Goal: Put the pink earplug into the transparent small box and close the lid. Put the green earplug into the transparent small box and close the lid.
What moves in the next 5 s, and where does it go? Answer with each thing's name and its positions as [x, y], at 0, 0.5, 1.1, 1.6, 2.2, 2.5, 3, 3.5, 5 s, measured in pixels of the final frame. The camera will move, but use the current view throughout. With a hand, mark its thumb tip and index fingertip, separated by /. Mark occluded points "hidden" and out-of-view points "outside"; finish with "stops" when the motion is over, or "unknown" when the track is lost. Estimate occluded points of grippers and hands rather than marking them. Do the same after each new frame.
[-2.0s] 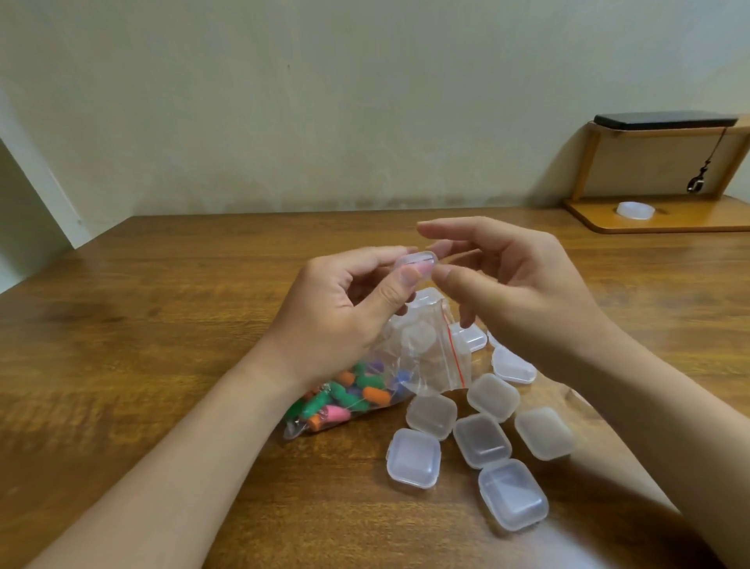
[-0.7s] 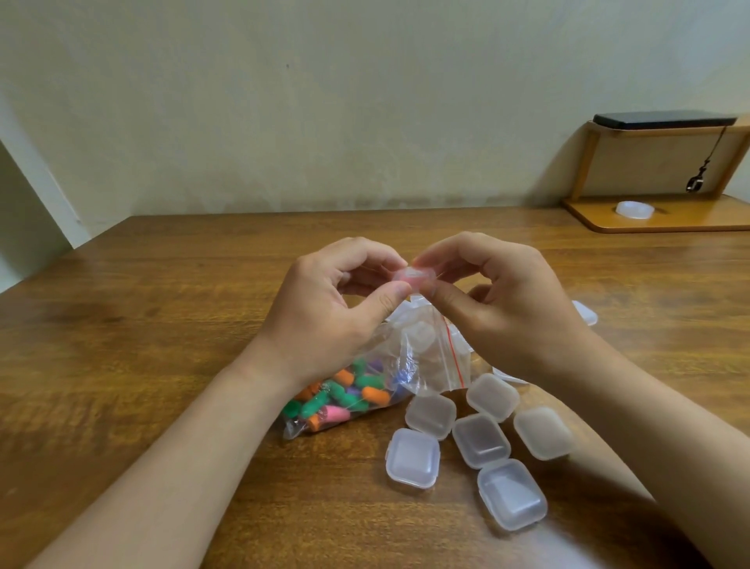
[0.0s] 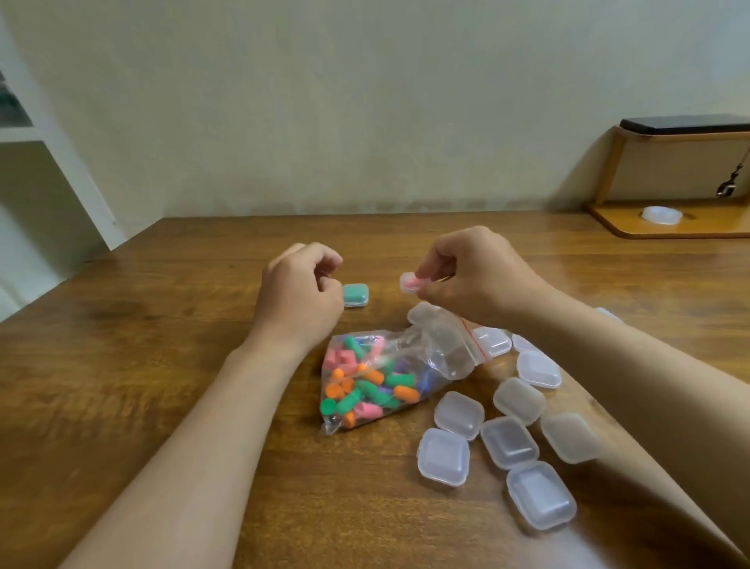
small clear box with pink earplugs: [412, 283] [383, 293] [379, 293] [381, 293] hidden hidden hidden hidden hidden
small clear hinged box: hidden hidden hidden [453, 305] [453, 305] [454, 306] [454, 278] [445, 287] [392, 275]
left hand: [322, 273]/[338, 259] [343, 290]/[342, 268] [344, 293]/[345, 268] [344, 284]/[346, 262] [417, 303]/[424, 294] [422, 311]/[429, 301] [416, 286]/[419, 260] [445, 300]/[441, 277] [376, 265]/[380, 234]
right hand: [408, 283]/[419, 279] [381, 295]/[390, 289] [379, 298]/[384, 289] [405, 258]/[398, 266] [466, 302]/[441, 275] [458, 307]/[443, 293] [472, 279]/[455, 267] [448, 294]/[439, 270] [465, 318]/[468, 302]

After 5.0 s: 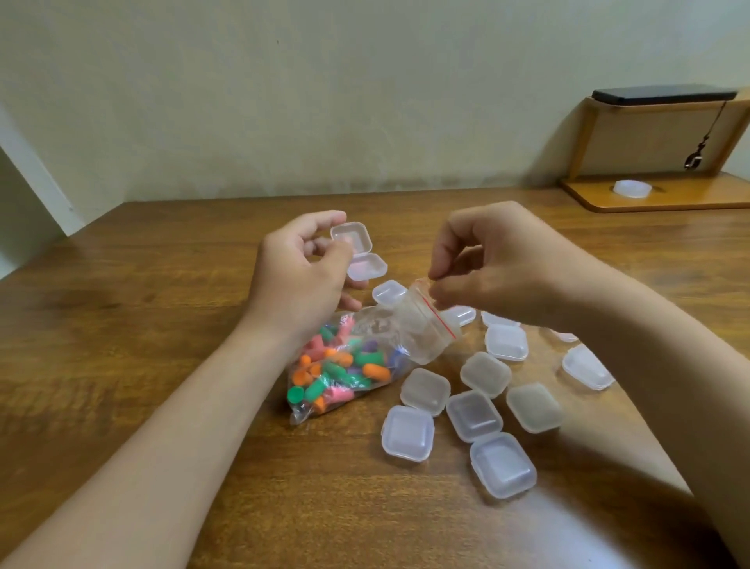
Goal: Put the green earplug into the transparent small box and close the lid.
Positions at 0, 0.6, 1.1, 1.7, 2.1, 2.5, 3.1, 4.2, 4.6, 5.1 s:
small clear hinged box: [359, 252] [367, 261] [370, 263] [372, 263] [373, 266] [385, 271] [389, 272] [367, 264] [366, 262] [361, 258]
green foam earplug: hidden hidden hidden hidden [433, 282] [399, 282] [394, 286] [375, 273] [374, 271] [369, 267]
zip bag of colorful earplugs: [366, 353] [361, 360] [358, 362] [366, 356] [375, 350] [374, 360] [374, 360] [358, 362] [350, 361] [344, 361]
left hand: [341, 242]/[345, 210] [350, 252]/[353, 219] [351, 249]/[354, 215] [353, 250]/[358, 215] [357, 254]/[363, 214] [367, 254]/[383, 221] [385, 267]/[389, 222] [361, 256]/[360, 217] [356, 256]/[359, 218] [351, 249]/[352, 214]
right hand: [432, 293]/[433, 277] [399, 329]/[406, 353] [391, 346]/[400, 354] [398, 330]/[400, 334] [447, 274]/[440, 281] [419, 275]/[405, 276] [425, 266]/[414, 269] [382, 341]/[381, 339] [372, 343]/[374, 342] [370, 341]/[387, 342]

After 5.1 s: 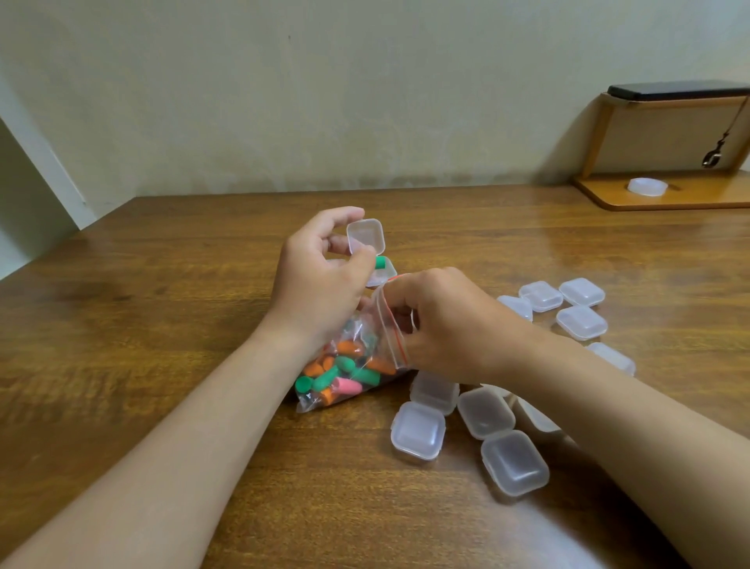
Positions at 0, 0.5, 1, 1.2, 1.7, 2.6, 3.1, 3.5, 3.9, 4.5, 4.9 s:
small clear hinged box: [371, 252] [368, 250] [375, 250] [382, 252] [392, 252] [394, 251] [392, 244] [400, 246] [409, 244] [408, 246] [403, 247]
green foam earplug: [380, 262] [378, 260] [382, 260] [388, 264] [395, 269] [396, 270] [393, 258] [399, 253] [409, 243] [408, 245] [403, 246]
green foam earplug: hidden [389, 313] [433, 255] [422, 247] [400, 276] [392, 275] [393, 264] [399, 259] [409, 248] [408, 249] [403, 251]
zip bag of colorful earplugs: [355, 354] [369, 343] [382, 357] stops
left hand: [362, 244]/[363, 208] [362, 240]/[357, 202] [370, 242]/[352, 197] [380, 246]/[362, 207] [388, 249]/[390, 227] [378, 248]/[395, 227] [385, 249]/[395, 222] [380, 245]/[399, 225] [402, 256]/[403, 227] [396, 257]/[401, 233] [387, 254]/[390, 217]
right hand: [380, 336]/[397, 337] [404, 297]/[408, 311] [442, 251]/[444, 249] [436, 242]/[429, 239] [414, 268]/[395, 258] [414, 265]/[381, 255] [423, 262]/[390, 257] [406, 277]/[403, 184] [420, 251]/[409, 228] [420, 254]/[406, 232] [416, 250]/[408, 236]

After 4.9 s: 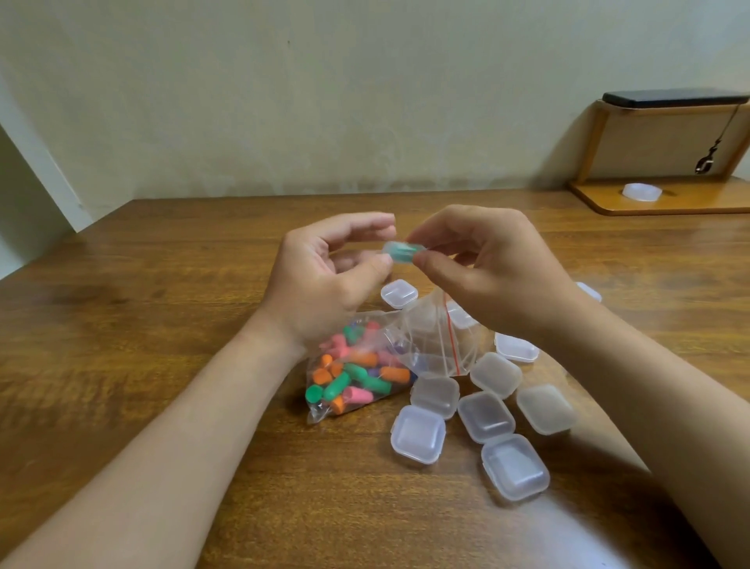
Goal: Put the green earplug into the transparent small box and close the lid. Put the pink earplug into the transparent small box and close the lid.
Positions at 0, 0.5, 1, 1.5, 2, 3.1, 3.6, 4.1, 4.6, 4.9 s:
small clear hinged box: [403, 251] [406, 253] [395, 271] stops
small clear hinged box: [398, 294] [398, 294] [398, 294] [398, 294] [398, 294] [399, 257] [405, 254] [420, 262] [425, 260] [405, 265]
green foam earplug: [403, 250] [406, 249] [396, 268] stops
green foam earplug: [403, 255] [406, 255] [396, 274] stops
left hand: [387, 258]/[390, 221] [340, 258]/[361, 246] [314, 267]/[330, 251] [316, 273]/[332, 255] [322, 269]/[337, 252] [371, 255]/[379, 234] [402, 260]/[394, 247] [418, 274]/[410, 254] [416, 258]/[413, 249] [379, 232]/[389, 216]
right hand: [416, 254]/[407, 240] [415, 260]/[412, 243] [416, 266]/[401, 260] [413, 269]/[392, 257] [413, 270]/[391, 256] [410, 257]/[408, 241] [410, 272]/[395, 228] [424, 284]/[411, 241] [434, 286]/[414, 236] [438, 302]/[403, 238]

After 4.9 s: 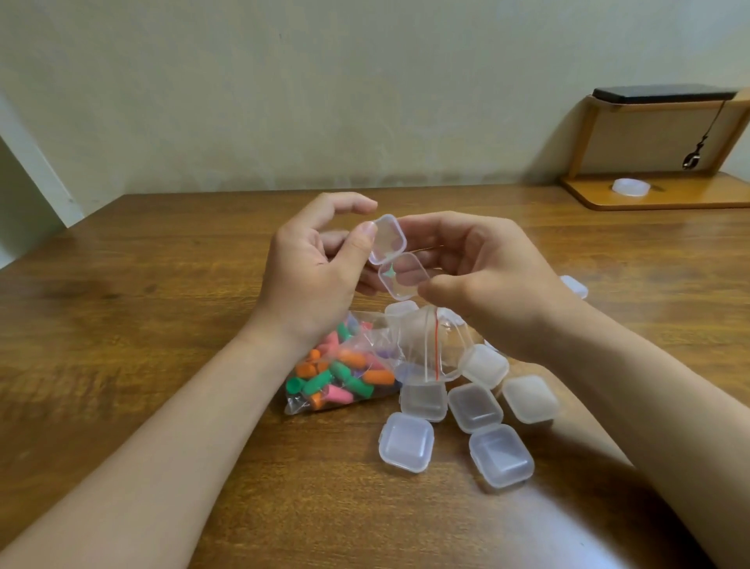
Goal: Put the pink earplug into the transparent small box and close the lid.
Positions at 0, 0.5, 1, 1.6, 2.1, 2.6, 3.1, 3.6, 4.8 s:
small clear hinged box: [394, 258] [358, 248] [370, 262] [369, 262] [373, 267] [374, 266] [370, 264] [395, 255] [385, 247]
pink foam earplug: hidden hidden hidden hidden hidden hidden [430, 273] [417, 254] [387, 255]
zip bag of colorful earplugs: [373, 360] [365, 361] [356, 361] [361, 354] [361, 359] [359, 361] [376, 350] stops
left hand: [369, 226]/[377, 210] [334, 227]/[343, 211] [343, 242]/[354, 228] [338, 240]/[352, 225] [343, 244]/[358, 233] [342, 240]/[358, 228] [342, 234]/[358, 224] [370, 238]/[386, 193] [385, 260]/[381, 185]
right hand: [426, 295]/[391, 232] [436, 334]/[441, 327] [399, 347]/[395, 363] [398, 334]/[390, 334] [400, 344]/[395, 346] [384, 364]/[394, 360] [434, 284]/[440, 280] [428, 266]/[428, 255] [448, 319]/[452, 315]

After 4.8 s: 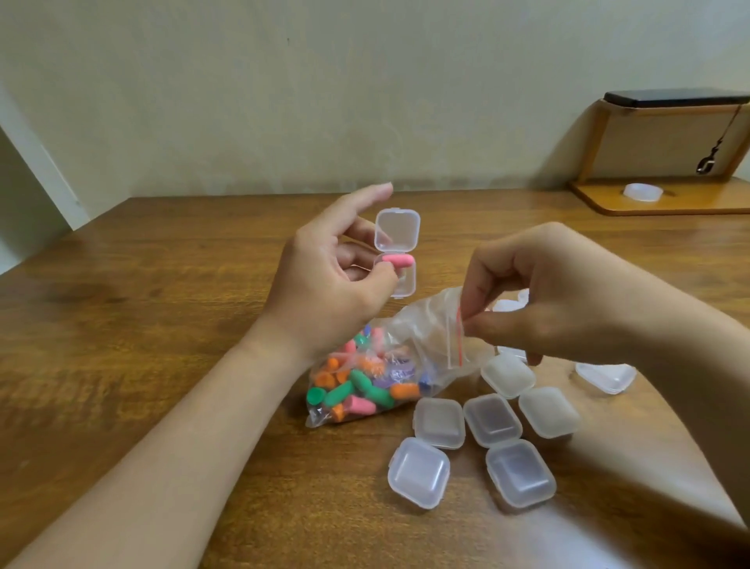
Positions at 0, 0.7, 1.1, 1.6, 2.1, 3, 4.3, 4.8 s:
small clear hinged box: [396, 252] [367, 267] [369, 278] [364, 278] [364, 274] [358, 258] [382, 266] [381, 268]
pink foam earplug: [398, 260] [375, 275] [377, 286] [373, 287] [374, 287] [370, 263] [389, 278] [381, 277]
zip bag of colorful earplugs: [390, 364] [377, 365] [375, 364] [372, 362] [366, 361] [400, 346] [385, 358] [378, 377]
left hand: [396, 266]/[393, 189] [375, 275]/[368, 241] [377, 280]/[374, 249] [372, 272]/[368, 250] [369, 272]/[365, 252] [362, 258]/[352, 231] [383, 272]/[385, 255] [378, 272]/[379, 258]
right hand: [463, 327]/[467, 323] [413, 353]/[410, 356] [426, 340]/[439, 357] [399, 339]/[407, 342] [384, 334]/[418, 345] [469, 264]/[474, 250] [420, 348]/[407, 346] [402, 352]/[444, 383]

